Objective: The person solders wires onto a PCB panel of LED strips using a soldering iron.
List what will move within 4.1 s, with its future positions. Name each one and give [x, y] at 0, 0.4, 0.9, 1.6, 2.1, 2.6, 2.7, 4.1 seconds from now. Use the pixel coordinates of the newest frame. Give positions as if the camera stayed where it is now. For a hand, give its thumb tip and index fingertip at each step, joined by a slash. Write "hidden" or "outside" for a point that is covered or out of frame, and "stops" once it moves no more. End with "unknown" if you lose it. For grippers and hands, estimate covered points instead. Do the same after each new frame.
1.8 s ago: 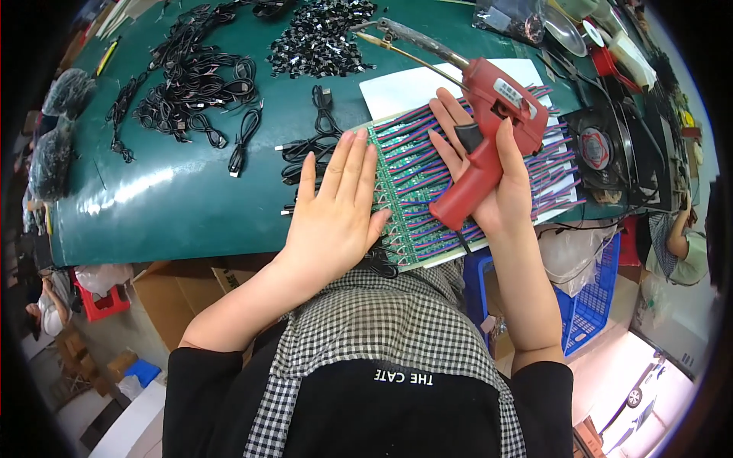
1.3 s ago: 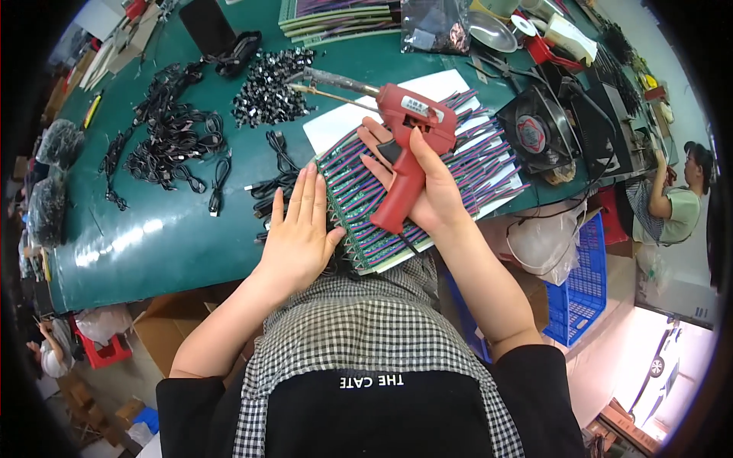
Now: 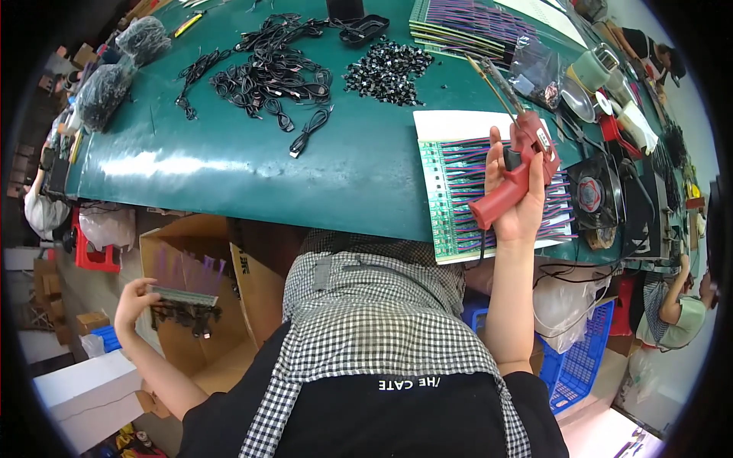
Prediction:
red soldering gun: [529, 151] [555, 179] [564, 218] [564, 217] [553, 223] [555, 228] [561, 233] [516, 249]
small black pin connector: hidden hidden hidden [403, 151] [420, 160] stops
left hand: [153, 293]/[150, 281] [413, 240]/[446, 206] [385, 114]/[385, 100] [399, 149]/[402, 144] [411, 159]/[421, 155] [410, 160]/[417, 151] [411, 157]/[414, 148] [411, 159]/[407, 167]
right hand: [545, 158]/[513, 129] [569, 194]/[540, 159] [574, 232]/[549, 201] [572, 230]/[545, 204] [556, 229]/[540, 206] [555, 238]/[540, 212] [560, 255]/[545, 223] [483, 276]/[492, 246]

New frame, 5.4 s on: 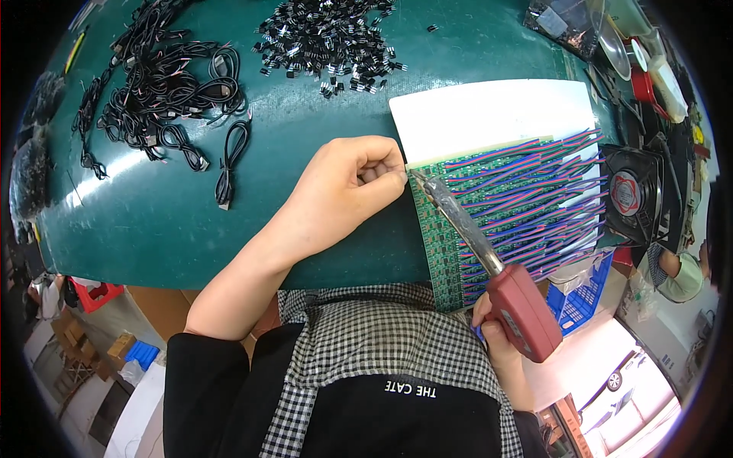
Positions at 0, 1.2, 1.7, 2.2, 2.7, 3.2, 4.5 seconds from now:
red soldering gun: [513, 293] [514, 296] [511, 292] [529, 290] [532, 287] [533, 285] [514, 293]
small black pin connector: hidden hidden hidden hidden hidden [326, 95] [407, 185]
left hand: [397, 177]/[393, 188] [400, 174]/[395, 184] [401, 173]/[396, 183] [400, 175]/[390, 182] [324, 94]/[322, 81] [323, 98]/[317, 92] [397, 185]/[385, 165]
right hand: [468, 326]/[491, 277] [467, 315]/[495, 273] [462, 313]/[479, 285] [498, 331]/[503, 273] [500, 326]/[507, 269] [502, 323]/[507, 267] [465, 317]/[476, 292]

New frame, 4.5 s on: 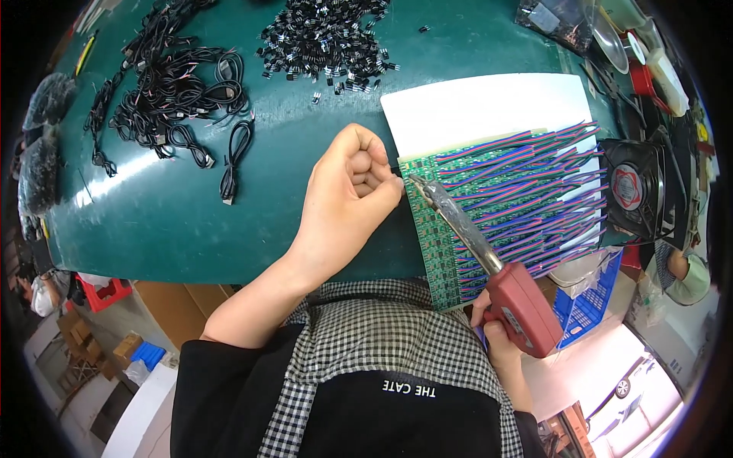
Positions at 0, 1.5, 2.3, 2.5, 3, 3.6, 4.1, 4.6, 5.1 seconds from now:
red soldering gun: [515, 292] [524, 297] [527, 292] [526, 292] [521, 296] [510, 301] [506, 306] [506, 306] [513, 309]
small black pin connector: hidden hidden [317, 97] [372, 160] [401, 195] stops
left hand: [393, 180]/[380, 161] [395, 182]/[380, 163] [314, 105]/[307, 97] [361, 161]/[365, 154] [396, 197]/[391, 183] [399, 191]/[386, 168] [402, 192]/[387, 172] [399, 192]/[383, 176] [400, 192]/[382, 179]
right hand: [466, 317]/[477, 291] [489, 336]/[492, 279] [493, 329]/[502, 277] [491, 332]/[498, 278] [486, 333]/[488, 279] [464, 320]/[475, 301] [465, 338]/[488, 284] [462, 336]/[486, 284] [471, 338]/[486, 286]

